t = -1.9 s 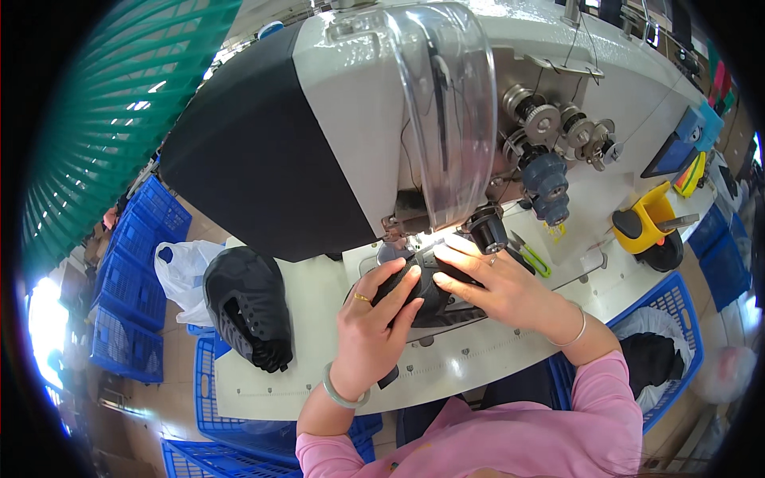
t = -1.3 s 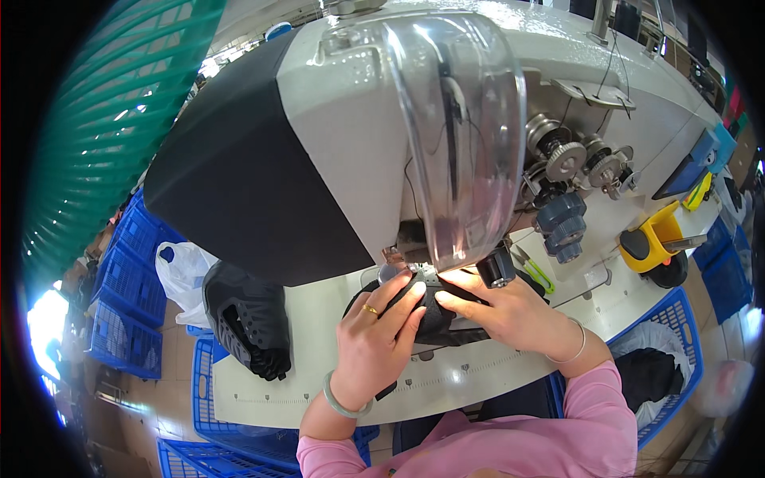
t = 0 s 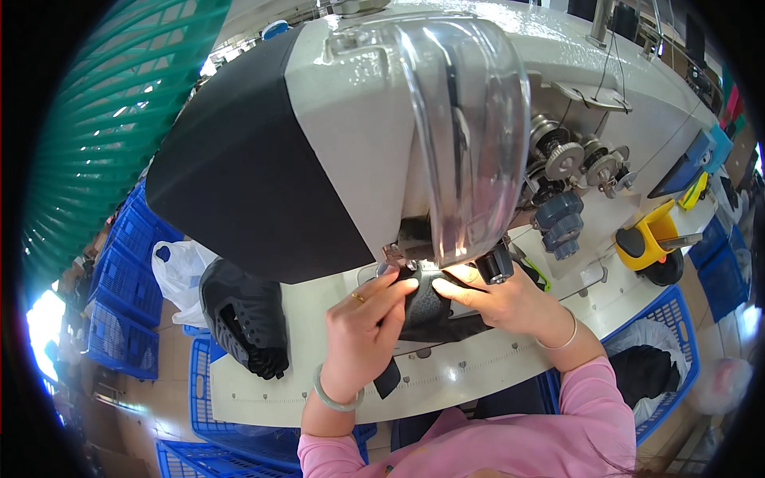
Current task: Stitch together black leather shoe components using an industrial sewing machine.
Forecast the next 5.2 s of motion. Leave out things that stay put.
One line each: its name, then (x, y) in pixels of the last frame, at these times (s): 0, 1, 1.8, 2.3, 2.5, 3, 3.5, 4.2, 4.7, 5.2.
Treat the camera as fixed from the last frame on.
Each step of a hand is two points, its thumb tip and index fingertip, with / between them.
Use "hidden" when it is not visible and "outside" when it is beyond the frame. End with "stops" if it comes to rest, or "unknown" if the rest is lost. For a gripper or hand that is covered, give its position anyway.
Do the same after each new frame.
black shoe upper: (438, 306) (443, 286) (448, 295) (446, 289) (447, 290) (454, 287) (454, 283) (453, 303) (446, 281) (442, 281)
curved black leather strip: (394, 329) (401, 318) (399, 320) (402, 319) (406, 328) (417, 331) (435, 324) (426, 288) (446, 319) (449, 312)
left hand: (398, 302)/(407, 283) (402, 301)/(413, 277) (400, 302)/(411, 281) (403, 299)/(411, 276) (400, 306)/(413, 277) (378, 317)/(408, 288) (390, 313)/(413, 286) (391, 295)/(402, 276) (399, 311)/(414, 290) (402, 303)/(417, 281)
right hand: (473, 297)/(441, 284) (445, 305)/(450, 282) (445, 293)/(446, 270) (445, 286)/(456, 280) (450, 278)/(468, 278) (456, 274)/(464, 264) (462, 263)/(475, 258) (464, 300)/(440, 289) (451, 319)/(440, 300) (448, 308)/(440, 289)

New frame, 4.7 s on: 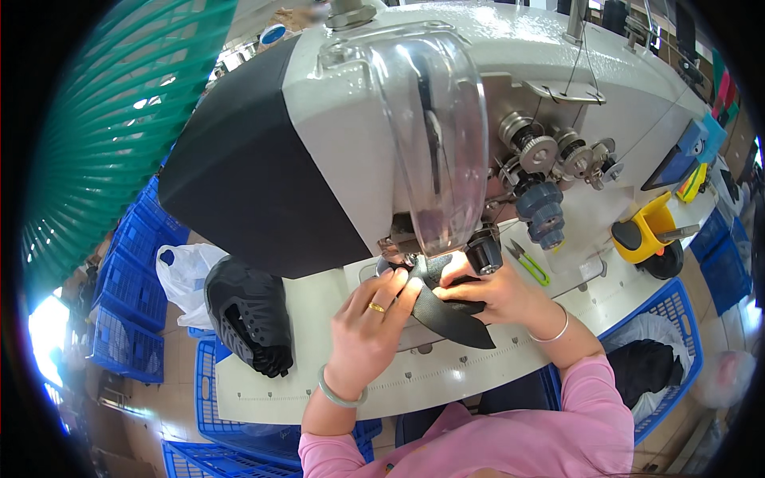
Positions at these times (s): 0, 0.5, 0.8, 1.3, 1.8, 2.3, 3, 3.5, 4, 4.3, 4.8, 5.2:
black shoe upper: (445, 277) (440, 277) (445, 278) (444, 280) (440, 280) (441, 296) (443, 290) (437, 297) (442, 296) stops
curved black leather strip: (445, 314) (447, 308) (448, 303) (448, 301) (439, 298) (429, 282) (434, 298) (428, 295) (435, 301) (435, 302) (433, 290) (439, 303)
left hand: (399, 307)/(413, 287) (402, 299)/(415, 277) (403, 297)/(414, 279) (404, 301)/(414, 281) (401, 302)/(413, 278) (401, 295)/(402, 272) (401, 306)/(413, 278) (402, 283)/(401, 269) (405, 302)/(416, 281) (402, 304)/(417, 281) (405, 298)/(410, 280) (401, 309)/(417, 284)
right hand: (450, 315)/(439, 296) (447, 304)/(438, 285) (452, 296)/(437, 283) (448, 286)/(437, 274) (445, 289)/(438, 278) (452, 296)/(436, 283) (441, 309)/(428, 288) (431, 306)/(421, 287) (446, 316)/(433, 297) (442, 316)/(433, 296) (430, 318)/(425, 299) (452, 318)/(442, 302)

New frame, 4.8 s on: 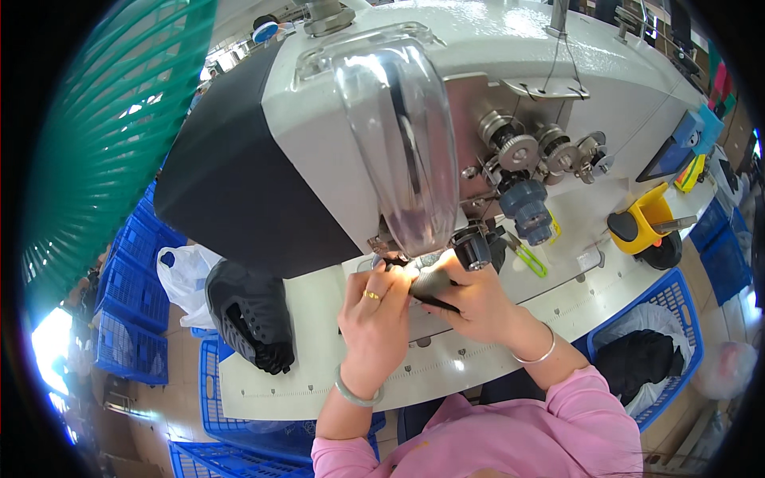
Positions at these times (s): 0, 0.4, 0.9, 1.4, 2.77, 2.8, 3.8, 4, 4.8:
curved black leather strip: (429, 284) (435, 297) (433, 292) (427, 290) (422, 286) (422, 287) (416, 274) stops
right hand: (427, 312)/(422, 294) (449, 311)/(439, 296) (446, 306)/(437, 293) (442, 308)/(427, 285) (430, 308)/(423, 290) (434, 309)/(426, 292) (452, 296)/(433, 281) (452, 294)/(430, 279) (444, 293)/(441, 264)

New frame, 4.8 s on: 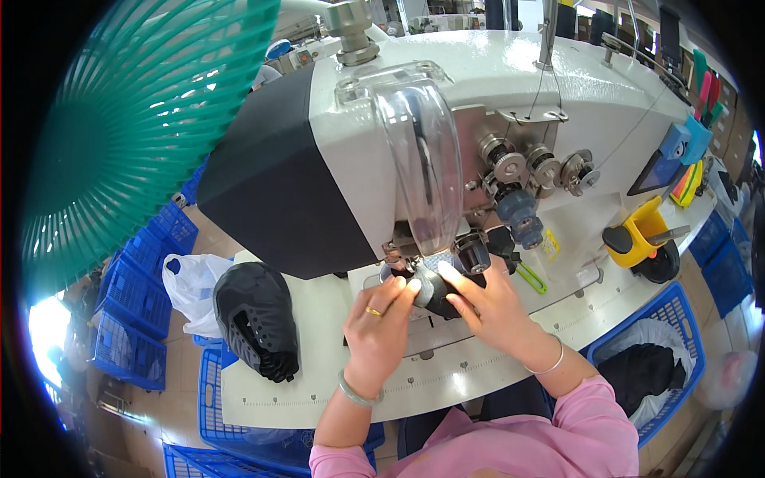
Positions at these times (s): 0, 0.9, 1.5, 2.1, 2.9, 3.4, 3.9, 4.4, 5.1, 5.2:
black shoe upper: (445, 294) (447, 299) (450, 302) (444, 298) (444, 297) (444, 290) (450, 289) (434, 280) (414, 274) (413, 274)
curved black leather strip: (422, 290) (412, 290) (414, 284) (409, 280) (411, 278) (409, 276) (412, 277) (412, 278) hidden hidden
left hand: (403, 303)/(410, 286) (402, 300)/(409, 283) (404, 297)/(407, 287) (401, 289)/(406, 278) (401, 289)/(404, 278) (402, 287)/(403, 278) (409, 287)/(409, 278) (405, 288)/(397, 274) (381, 266)/(382, 265) (380, 266)/(381, 264)
right hand: (447, 305)/(444, 276) (442, 305)/(435, 269) (440, 298)/(435, 263) (433, 290)/(432, 254) (436, 289)/(437, 266) (435, 281)/(453, 276) (427, 265)/(427, 255) (442, 260)/(441, 249) (453, 290)/(438, 270) (452, 288)/(437, 268)

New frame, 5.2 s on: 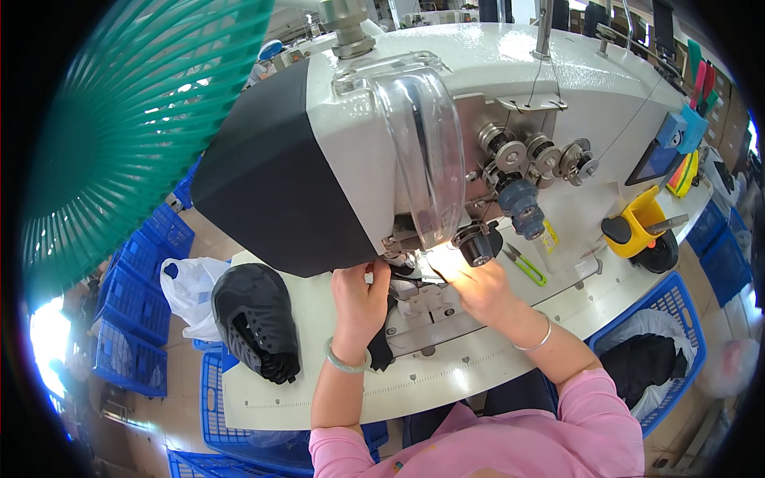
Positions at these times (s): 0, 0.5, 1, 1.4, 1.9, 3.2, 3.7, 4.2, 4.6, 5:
black shoe upper: (412, 270) (401, 263) (338, 270) (411, 355) (432, 363) (261, 322) stops
curved black leather strip: hidden hidden hidden (387, 304) (428, 312) hidden hidden hidden hidden hidden
black shoe upper: (660, 255) (660, 255) (660, 255) (660, 255) (660, 255) (660, 255) (651, 255) (690, 265) (526, 354) (455, 341)
curved black leather strip: hidden hidden (373, 321) (373, 321) (373, 321) (373, 321) (373, 321) (373, 321) (383, 323) (337, 293)
left hand: (380, 262)/(380, 261) (375, 253)/(374, 244) (296, 212)/(291, 195) (355, 303)/(340, 304) (406, 309)/(418, 328) (213, 293)/(207, 287) (257, 287)/(242, 269) (322, 296)/(317, 276) (388, 311)/(377, 284) (348, 299)/(333, 268)
right hand: (452, 282)/(437, 263) (452, 269)/(442, 257) (450, 235)/(442, 225) (399, 317)/(375, 290) (439, 303)/(440, 325) (579, 317)/(582, 317) (661, 238)/(665, 229) (687, 283)/(690, 276) (554, 333)/(536, 323) (490, 323)/(462, 318)

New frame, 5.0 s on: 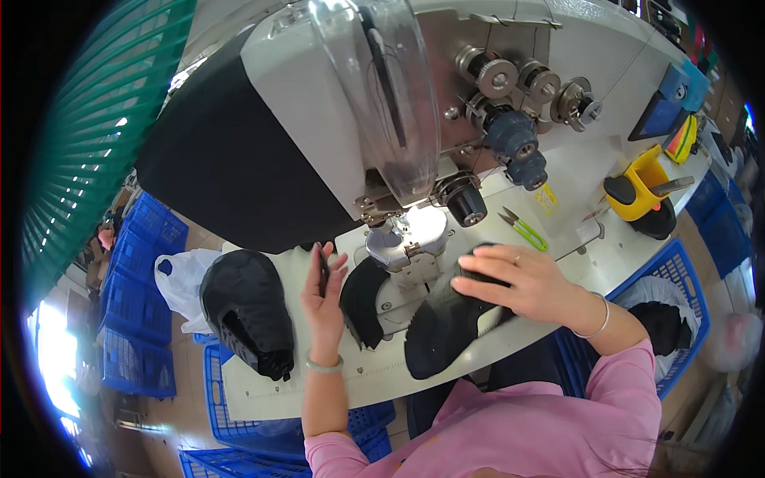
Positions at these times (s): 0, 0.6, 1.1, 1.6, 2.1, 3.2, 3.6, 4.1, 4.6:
black shoe upper: (452, 318) (421, 264) (420, 251) (421, 246) (418, 244) (424, 243) (418, 247) (429, 254) (429, 254)
curved black leather strip: (323, 270) (383, 289) (385, 279) (385, 271) (386, 274) (390, 285) (381, 292) (383, 296) (386, 297)
left hand: (340, 275)/(322, 244) (404, 292)/(403, 267) (403, 282)/(407, 258) (403, 275)/(407, 251) (404, 274)/(408, 251) (400, 272)/(405, 247) (393, 262)/(397, 242) (398, 266)/(399, 248) (400, 266)/(396, 246)
right hand: (492, 293)/(461, 289) (463, 266)/(440, 245) (478, 263)/(445, 238) (478, 258)/(449, 236) (471, 254)/(447, 240) (462, 248)/(443, 234) (435, 269)/(439, 239) (438, 268)/(435, 225) (437, 262)/(445, 237)

